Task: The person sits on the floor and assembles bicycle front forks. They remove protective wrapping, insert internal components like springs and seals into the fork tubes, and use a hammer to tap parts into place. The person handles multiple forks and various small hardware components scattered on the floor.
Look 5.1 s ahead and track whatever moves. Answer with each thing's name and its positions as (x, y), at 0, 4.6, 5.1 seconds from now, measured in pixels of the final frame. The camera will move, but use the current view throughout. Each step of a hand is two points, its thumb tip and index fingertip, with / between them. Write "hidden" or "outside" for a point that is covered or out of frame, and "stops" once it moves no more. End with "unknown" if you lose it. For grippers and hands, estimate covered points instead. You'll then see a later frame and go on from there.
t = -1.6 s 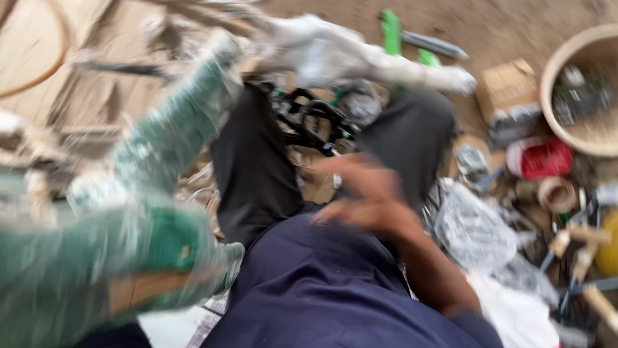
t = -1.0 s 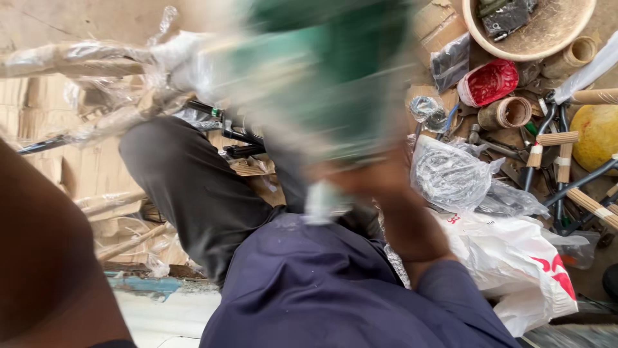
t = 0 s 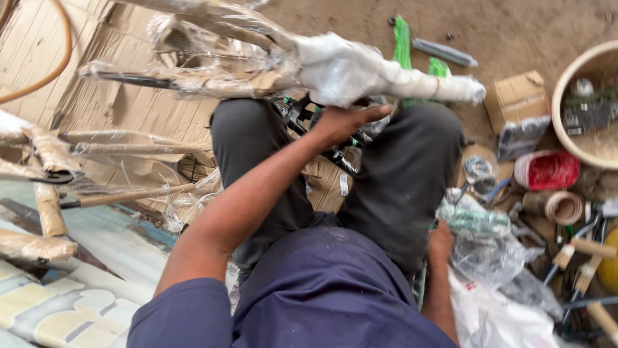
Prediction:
green plastic-wrapped fork: (473, 220) (394, 136) (394, 136)
white wrapped bicycle frame: (295, 66) (136, 149) (115, 143)
right hand: (433, 222)/(438, 217) (217, 165)/(213, 147) (351, 118)/(360, 106)

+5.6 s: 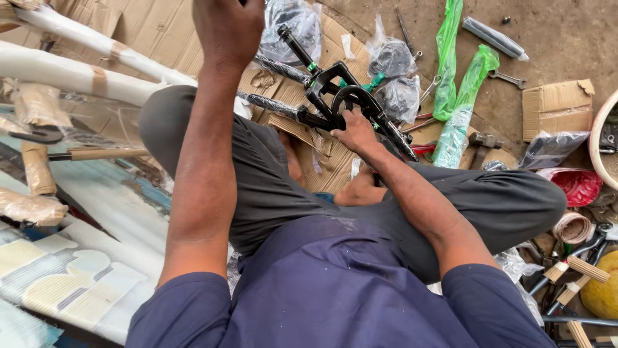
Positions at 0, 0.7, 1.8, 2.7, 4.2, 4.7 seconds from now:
black suspension fork: (350, 102) (374, 96) (248, 22) (294, 57) (301, 72) (301, 69)
left hand: outside/(242, 8) (278, 62)/(261, 46) (319, 7)/(320, 4) (368, 108)/(368, 101) (362, 115)/(366, 112) (363, 111)/(365, 110)
right hand: (332, 134)/(343, 117) (384, 88)/(389, 110) (415, 104)/(418, 103) (385, 115)/(390, 105) (391, 124)/(390, 118) (386, 127)/(387, 119)

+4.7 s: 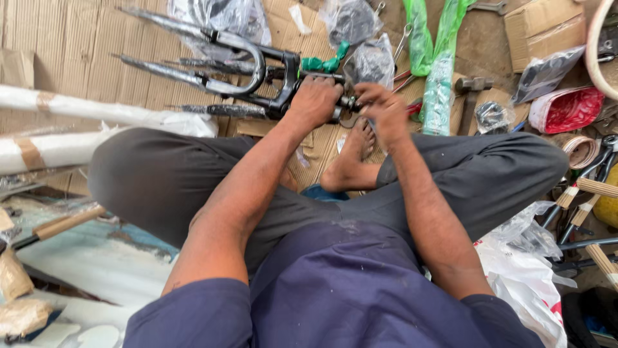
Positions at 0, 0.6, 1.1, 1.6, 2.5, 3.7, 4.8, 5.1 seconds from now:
right hand: (361, 109)/(360, 101) (363, 109)/(361, 99) (357, 96)/(357, 107) (361, 108)/(359, 101) (354, 97)/(351, 97) (359, 106)/(357, 96) (337, 108)/(340, 95) (339, 99)/(338, 97)

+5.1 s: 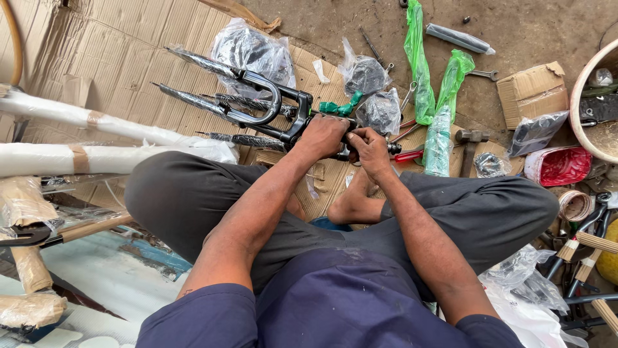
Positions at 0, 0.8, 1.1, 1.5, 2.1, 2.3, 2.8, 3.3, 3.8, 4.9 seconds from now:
right hand: (351, 136)/(350, 135) (346, 141)/(354, 125) (345, 141)/(355, 126) (348, 139)/(360, 125) (350, 142)/(358, 124) (351, 140)/(361, 126) (356, 141)/(363, 127) (360, 141)/(367, 125) (362, 138)/(372, 125) (380, 138)/(378, 132)

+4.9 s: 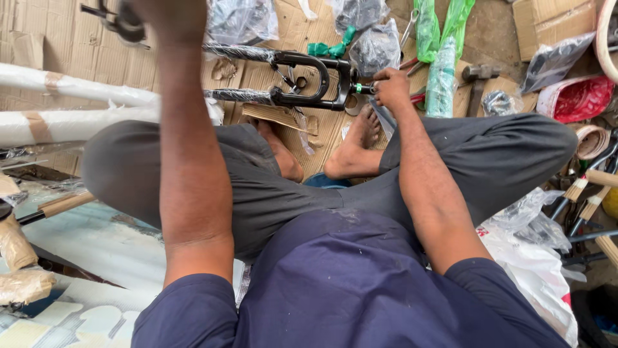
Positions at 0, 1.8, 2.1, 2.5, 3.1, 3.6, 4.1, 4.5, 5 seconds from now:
black suspension fork: (311, 81) (311, 81) (311, 81) (311, 81) (311, 81) (311, 81) (317, 94) (309, 99) (263, 95)
right hand: (376, 86)/(375, 79) (330, 89)/(331, 84) (330, 87)/(331, 82) (342, 80)/(344, 76) (368, 99)/(370, 87) (358, 107)/(361, 98) (370, 107)/(372, 96) (376, 109)/(373, 96) (358, 140)/(361, 121)

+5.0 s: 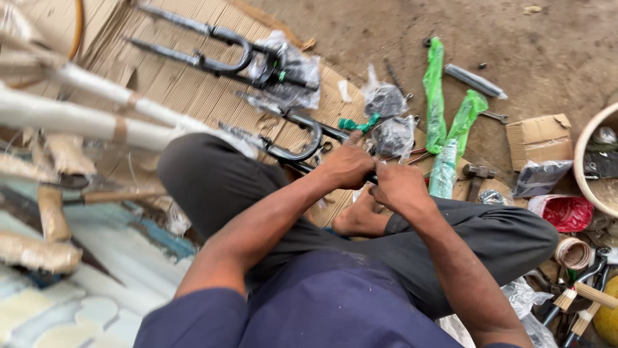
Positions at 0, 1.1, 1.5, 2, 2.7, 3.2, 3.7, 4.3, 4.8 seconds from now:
black suspension fork: (304, 141) (292, 138) (292, 141) (293, 139) (293, 139) (294, 140) (294, 136) (297, 139) (296, 141)
left hand: (360, 170)/(362, 170) (351, 157)/(351, 160) (351, 167)/(352, 168) (350, 169)/(352, 169) (351, 167)/(353, 169) stops
right hand: (376, 190)/(380, 175) (388, 170)/(385, 170) (368, 184)/(377, 164) (384, 168)/(381, 173) (381, 184)/(386, 174) (386, 175)/(386, 174) (385, 174)/(384, 174) (388, 177)/(387, 169) (384, 182)/(389, 170)

